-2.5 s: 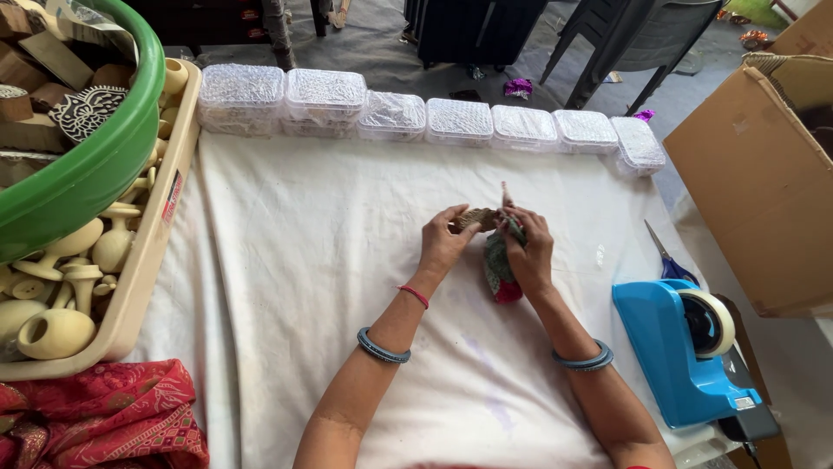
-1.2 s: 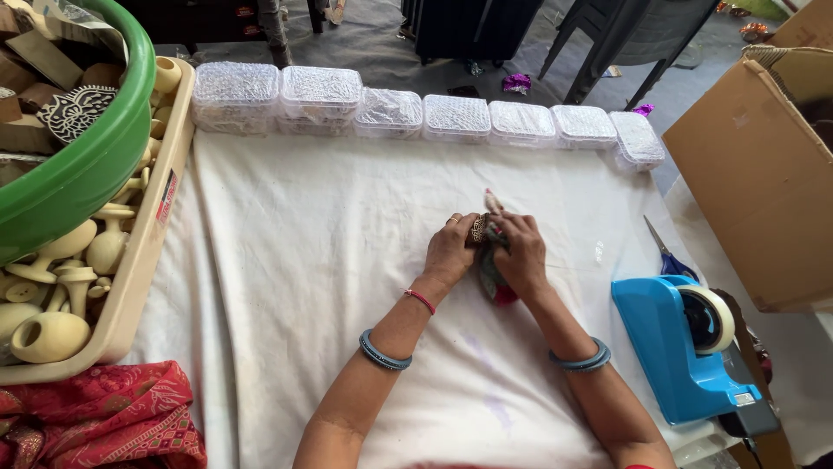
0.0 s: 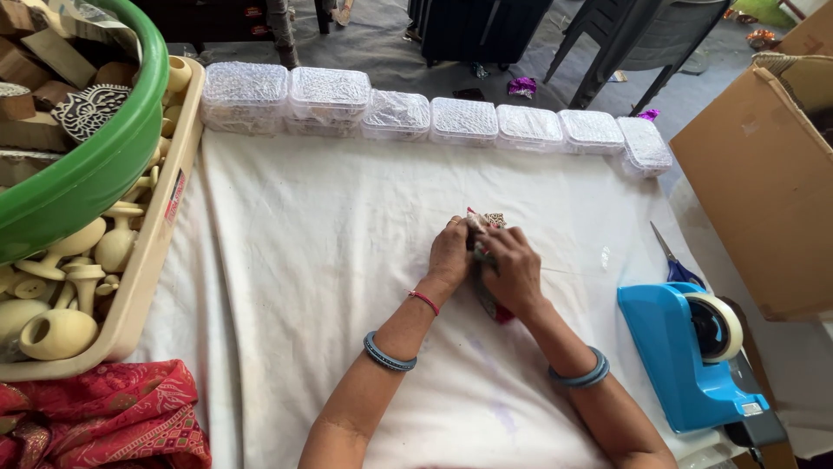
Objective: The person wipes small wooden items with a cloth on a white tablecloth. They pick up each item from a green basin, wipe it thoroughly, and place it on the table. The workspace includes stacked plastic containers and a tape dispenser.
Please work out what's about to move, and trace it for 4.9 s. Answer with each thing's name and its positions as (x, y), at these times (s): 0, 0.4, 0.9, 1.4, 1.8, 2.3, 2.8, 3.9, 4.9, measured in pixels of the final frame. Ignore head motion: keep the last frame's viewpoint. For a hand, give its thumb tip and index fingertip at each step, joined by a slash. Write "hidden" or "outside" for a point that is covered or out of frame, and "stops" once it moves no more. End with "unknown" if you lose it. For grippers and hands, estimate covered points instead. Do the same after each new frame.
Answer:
carved wooden printing block: (484, 224) (482, 227) (479, 230) (484, 224) (503, 228) (482, 213) (476, 216) (461, 201) (477, 225)
green and red wiping cloth: (487, 271) (487, 265) (492, 266) (514, 260) (519, 256) (502, 262) (505, 263) (487, 265) (504, 261)
left hand: (473, 241)/(473, 225) (473, 241)/(477, 222) (472, 241)/(480, 227) (482, 240)/(479, 212) (500, 246)/(501, 211) (484, 221)/(483, 208) (468, 214)/(458, 205) (465, 211)/(453, 193) (482, 236)/(465, 186)
right hand: (495, 261)/(483, 234) (495, 254)/(484, 226) (500, 248)/(491, 221) (520, 227)/(518, 214) (522, 216)/(523, 206) (490, 233)/(506, 200) (493, 233)/(506, 214) (481, 257)/(476, 240) (505, 243)/(494, 217)

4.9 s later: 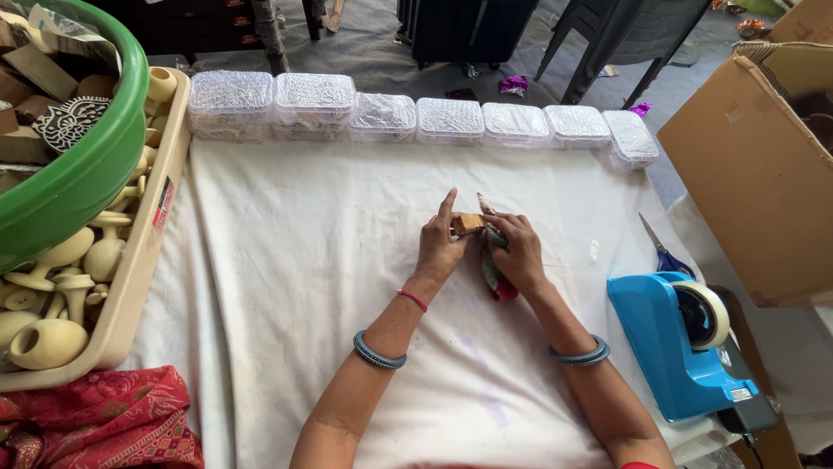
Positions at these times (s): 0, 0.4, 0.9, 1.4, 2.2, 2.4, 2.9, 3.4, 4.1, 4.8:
green and red wiping cloth: (495, 259) (494, 261) (483, 249) (492, 257) (482, 254) (493, 262) (483, 264) (476, 259) (495, 259) (494, 262)
left hand: (473, 235)/(454, 186) (478, 232)/(456, 182) (468, 230)/(462, 180) (472, 235)/(460, 185) (463, 237)/(460, 221) (464, 240)/(461, 225) (465, 234)/(460, 222) (469, 234)/(466, 220) (471, 233)/(461, 222) (471, 234)/(457, 226)
right hand: (495, 241)/(484, 216) (497, 244)/(485, 218) (480, 246)/(477, 207) (486, 238)/(487, 219) (481, 241)/(470, 216) (495, 236)/(486, 212) (481, 240)/(469, 216) (477, 245)/(468, 222) (503, 232)/(493, 206) (498, 238)/(484, 209)

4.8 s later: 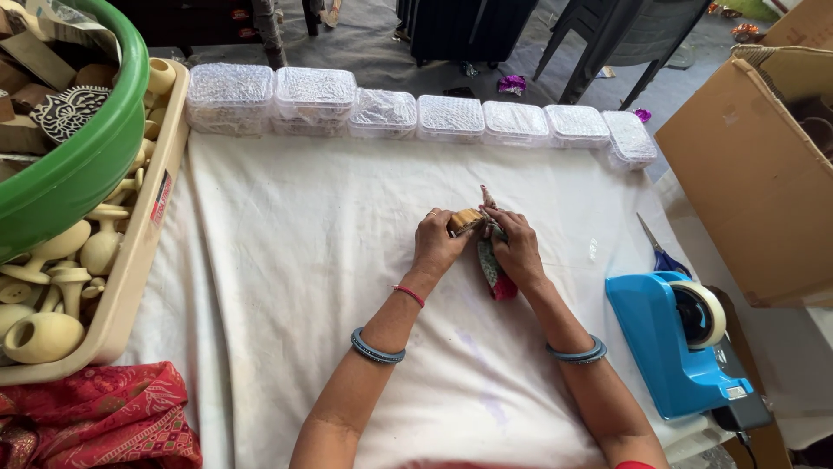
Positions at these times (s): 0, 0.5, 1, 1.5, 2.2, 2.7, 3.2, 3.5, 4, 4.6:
green and red wiping cloth: (493, 259) (487, 259) (499, 254) (477, 238) (470, 230) (477, 236) (488, 258) (472, 257) (472, 248) (495, 254)
left hand: (471, 231)/(457, 223) (465, 236)/(460, 226) (473, 225)/(462, 217) (455, 205)/(465, 206) (440, 194)/(469, 200) (465, 206)/(471, 218) (447, 197)/(465, 205) (442, 196)/(462, 202) (446, 200)/(465, 203) (457, 208)/(451, 203)
right hand: (498, 235)/(485, 206) (487, 231)/(475, 204) (489, 228)/(492, 206) (481, 236)/(477, 203) (469, 246)/(461, 212) (481, 238)/(475, 209) (492, 228)/(489, 205) (469, 251)/(471, 210) (459, 244)/(479, 208) (487, 223)/(499, 212)

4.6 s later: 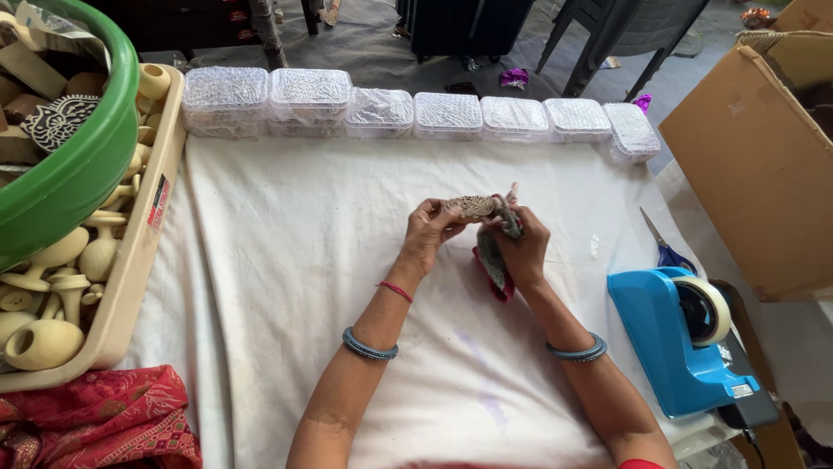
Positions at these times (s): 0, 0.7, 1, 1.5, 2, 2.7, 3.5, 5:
carved wooden printing block: (470, 208) (464, 203) (465, 204) (475, 217) (473, 229) (482, 232) (480, 219) (455, 218)
green and red wiping cloth: (495, 253) (476, 253) (462, 259) (498, 256) (499, 255) (508, 253) (510, 249) (501, 252)
left hand: (456, 207)/(450, 203) (468, 212)/(464, 201) (464, 210)/(459, 197) (480, 237)/(474, 199) (471, 240)/(479, 211) (472, 246)/(484, 218) (487, 235)/(484, 212) (446, 196)/(460, 209)
right hand: (487, 222)/(498, 210) (473, 245)/(479, 221) (459, 264)/(462, 246) (495, 223)/(500, 205) (504, 232)/(502, 208) (510, 225)/(509, 208) (514, 206)/(508, 205) (504, 224)/(502, 210)

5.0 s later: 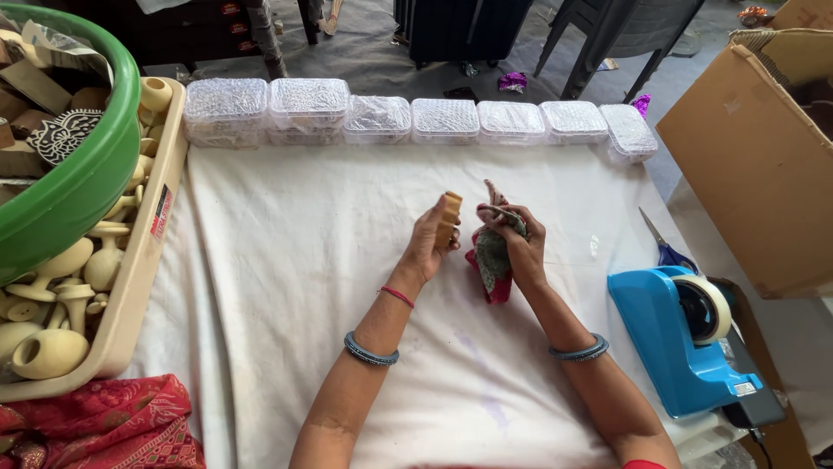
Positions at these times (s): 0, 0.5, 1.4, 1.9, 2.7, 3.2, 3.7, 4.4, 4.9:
carved wooden printing block: (448, 220) (453, 217) (469, 233) (441, 221) (477, 213) (485, 216) (474, 235) (467, 236) (463, 241)
green and red wiping cloth: (493, 253) (459, 258) (481, 260) (456, 252) (483, 256) (501, 260) (497, 258) (493, 259) (489, 260)
left hand: (438, 199)/(452, 212) (434, 201)/(463, 214) (468, 213)/(470, 236) (422, 197)/(445, 200) (478, 228)/(458, 210) (482, 229)/(464, 208) (465, 244)/(467, 224) (459, 247)/(454, 237) (461, 247)/(456, 238)
right hand: (496, 225)/(493, 211) (464, 265)/(456, 241) (473, 226)/(474, 214) (447, 257)/(458, 219) (494, 225)/(494, 209) (507, 220)/(500, 215) (499, 227)/(495, 213) (488, 240)/(494, 226) (489, 253)/(479, 227)

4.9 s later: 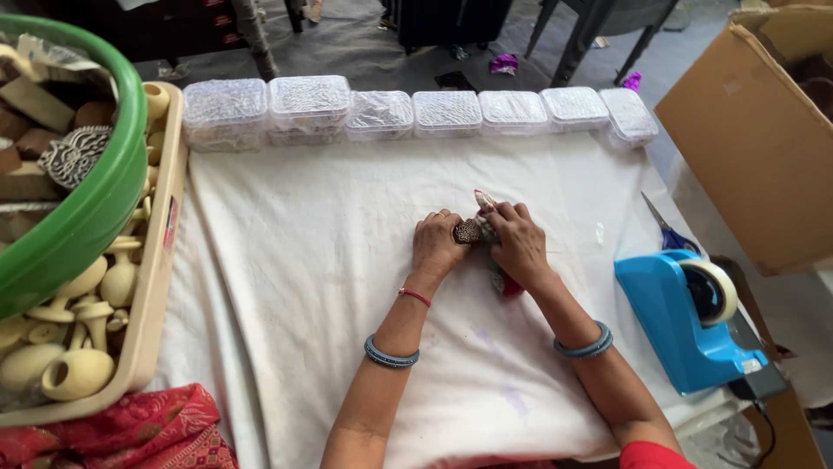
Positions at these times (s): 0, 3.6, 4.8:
carved wooden printing block: (470, 231) (584, 197) (584, 197)
green and red wiping cloth: (496, 248) (479, 238) (470, 226)
left hand: (467, 236)/(462, 228) outside (608, 332)/(607, 327)

